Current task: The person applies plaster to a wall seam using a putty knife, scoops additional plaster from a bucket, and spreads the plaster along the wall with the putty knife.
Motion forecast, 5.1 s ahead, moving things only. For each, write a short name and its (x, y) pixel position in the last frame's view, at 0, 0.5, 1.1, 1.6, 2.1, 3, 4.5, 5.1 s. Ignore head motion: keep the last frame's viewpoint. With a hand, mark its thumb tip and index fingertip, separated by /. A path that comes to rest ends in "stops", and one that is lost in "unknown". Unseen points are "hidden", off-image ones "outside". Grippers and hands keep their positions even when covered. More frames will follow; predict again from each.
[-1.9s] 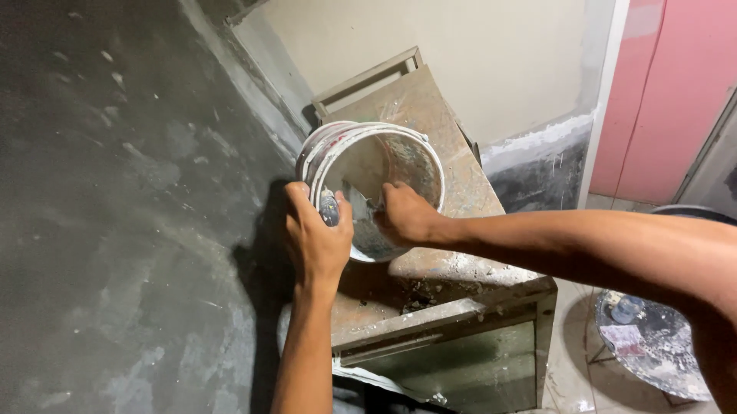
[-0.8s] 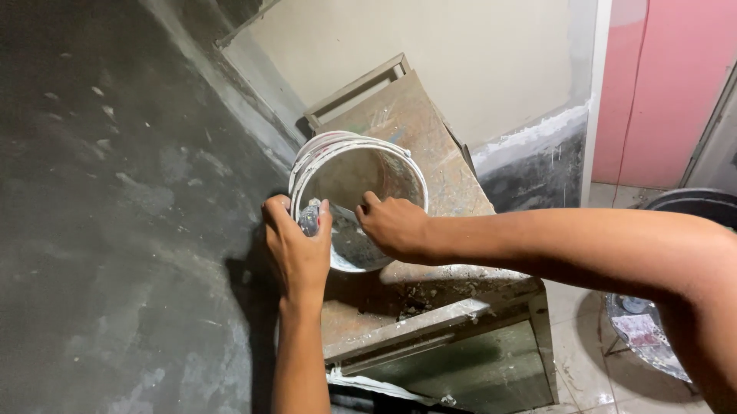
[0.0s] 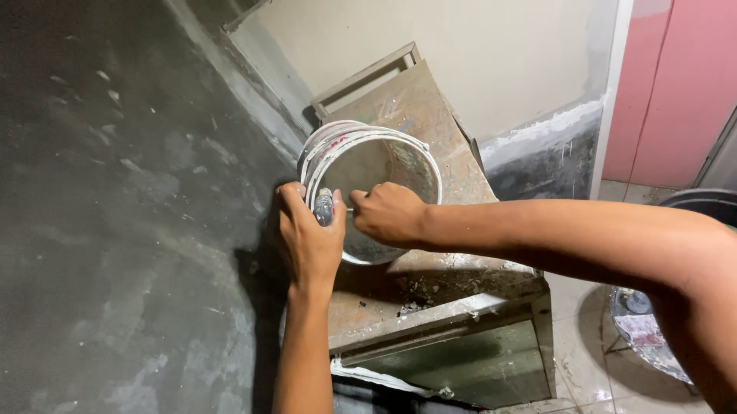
white paint bucket with red label: (370, 190) (365, 192) (367, 197) (368, 192) (365, 192) (366, 192) (360, 170) (366, 182)
putty knife with yellow and black handle: (355, 210) (355, 215) (379, 214) (380, 204) (375, 205) (374, 219) (433, 180) (425, 133)
scraper with red and black handle: (325, 207) (322, 212) (328, 214) (330, 211) (334, 217) (330, 216) (311, 191) (310, 182)
left hand: (339, 194)/(304, 190) (337, 198)/(303, 194) (342, 201)/(311, 192) (341, 194)/(309, 193) (344, 200)/(312, 200) (340, 199)/(308, 202) (320, 175)/(287, 175) (322, 167)/(314, 173)
right hand: (373, 223)/(382, 219) (370, 219)/(380, 212) (394, 211)/(412, 202) (386, 209)/(390, 195) (385, 214)/(389, 198) (391, 242)/(389, 224) (461, 196)/(469, 183) (454, 141)/(460, 136)

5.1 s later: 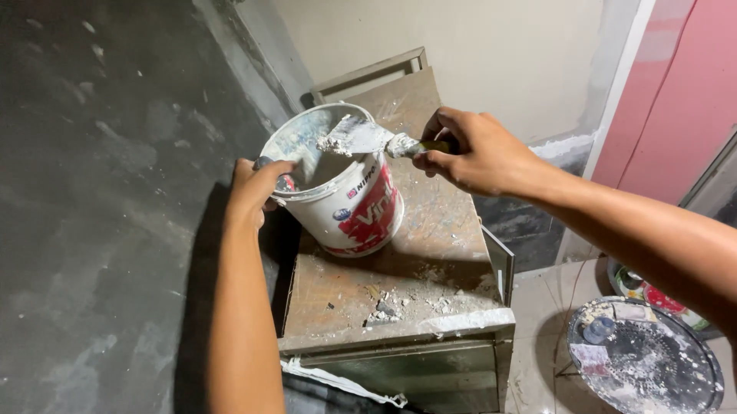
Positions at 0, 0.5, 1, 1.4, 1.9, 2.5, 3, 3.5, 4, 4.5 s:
white paint bucket with red label: (340, 184) (345, 182) (328, 170) (328, 170) (328, 170) hidden hidden hidden hidden hidden
putty knife with yellow and black handle: (396, 144) (396, 142) (389, 141) (367, 221) outside outside outside outside hidden hidden
scraper with red and black handle: (280, 178) (289, 174) (272, 165) (272, 165) hidden hidden hidden hidden hidden hidden
left hand: (293, 164)/(285, 169) (282, 169)/(263, 175) (228, 298)/(213, 291) outside outside outside unknown
right hand: (423, 155)/(431, 151) (422, 153)/(424, 146) (428, 143)/(420, 142) (414, 225)/(401, 210) outside/(310, 405) outside outside outside unknown

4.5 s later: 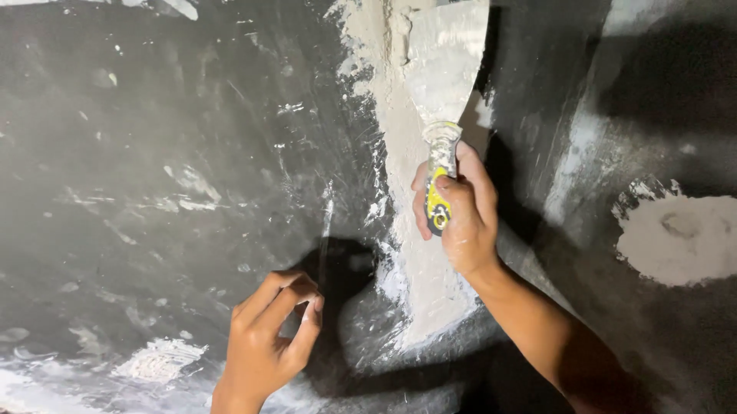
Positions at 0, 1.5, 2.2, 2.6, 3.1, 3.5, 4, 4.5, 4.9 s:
putty knife with yellow and black handle: (442, 129) (391, 95) (395, 118) (387, 104) (396, 125) (375, 130) (395, 106) (395, 108) (382, 107)
left hand: (315, 302)/(311, 297) (294, 197)/(289, 195) (287, 191)/(282, 193) (291, 192)/(285, 197) (283, 179)/(280, 183) (288, 182)/(283, 186) stops
right hand: (446, 178)/(432, 144) (388, 145)/(410, 86) (393, 154)/(409, 106) (380, 143)/(403, 91) (395, 161)/(413, 112) (381, 164)/(388, 118) (392, 143)/(410, 91) (392, 147)/(410, 97) (380, 146)/(398, 95)

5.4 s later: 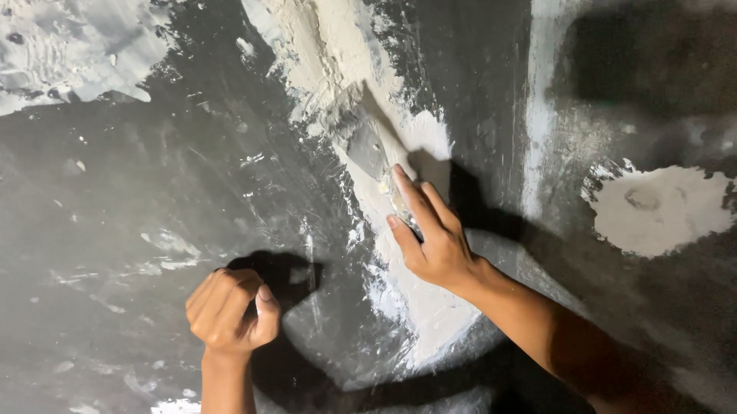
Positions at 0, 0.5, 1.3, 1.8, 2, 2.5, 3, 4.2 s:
putty knife with yellow and black handle: (389, 181) (348, 165) (360, 188) (354, 187) (352, 201) (376, 201) (365, 240) (345, 199)
left hand: (260, 280)/(255, 288) (253, 285)/(249, 292) (246, 285)/(243, 290) (242, 285)/(238, 293) (239, 282)/(237, 287) (241, 277)/(238, 285) (244, 278)/(241, 286) (243, 281)/(238, 292)
right hand: (392, 219)/(399, 170) (351, 206)/(361, 156) (366, 226)/(373, 181) (361, 219)/(365, 179) (360, 234)/(364, 195) (381, 230)/(389, 190) (374, 262)/(378, 226) (352, 238)/(354, 201)

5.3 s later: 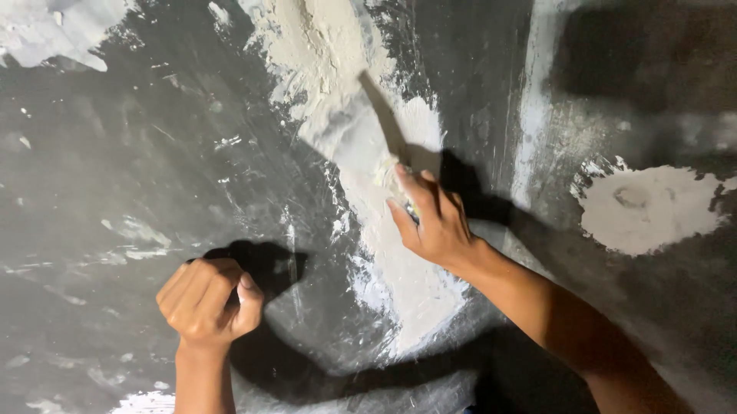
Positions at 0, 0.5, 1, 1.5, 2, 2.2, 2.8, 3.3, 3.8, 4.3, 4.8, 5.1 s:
putty knife with yellow and black handle: (388, 173) (334, 227) (368, 171) (389, 156) (405, 176) (420, 125) (409, 178) (412, 135) (429, 182) (410, 175) (532, 251) outside
left hand: (240, 264)/(235, 279) (231, 261)/(226, 274) (242, 255)/(237, 268) (244, 257)/(238, 269) (240, 256)/(235, 269) (238, 261)/(235, 271) (240, 257)/(238, 268) (239, 261)/(237, 271) (242, 260)/(239, 272) (244, 266)/(243, 273) (317, 248)/(320, 249) (468, 305)/(464, 304)
right hand: (390, 202)/(402, 168) (350, 255)/(348, 223) (375, 205)/(382, 175) (394, 191)/(406, 155) (415, 210)/(420, 173) (419, 171)/(437, 130) (413, 214)/(419, 178) (423, 180)/(427, 138) (443, 221)/(437, 177) (405, 213)/(419, 173) (528, 288)/(552, 243) outside

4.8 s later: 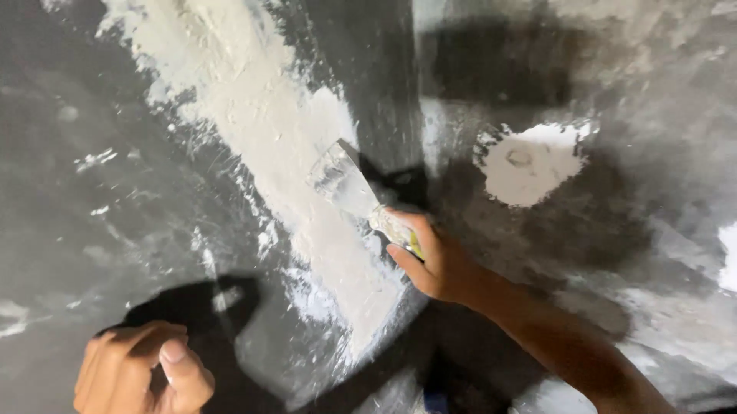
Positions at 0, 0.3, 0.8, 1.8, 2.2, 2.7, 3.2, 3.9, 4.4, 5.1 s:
putty knife with yellow and black handle: (378, 216) (499, 166) outside hidden hidden hidden hidden hidden hidden hidden
left hand: (173, 336)/(176, 335) (358, 290)/(353, 290) (617, 249)/(609, 250) outside unknown
right hand: (389, 245)/(387, 202) (533, 205)/(517, 153) outside unknown

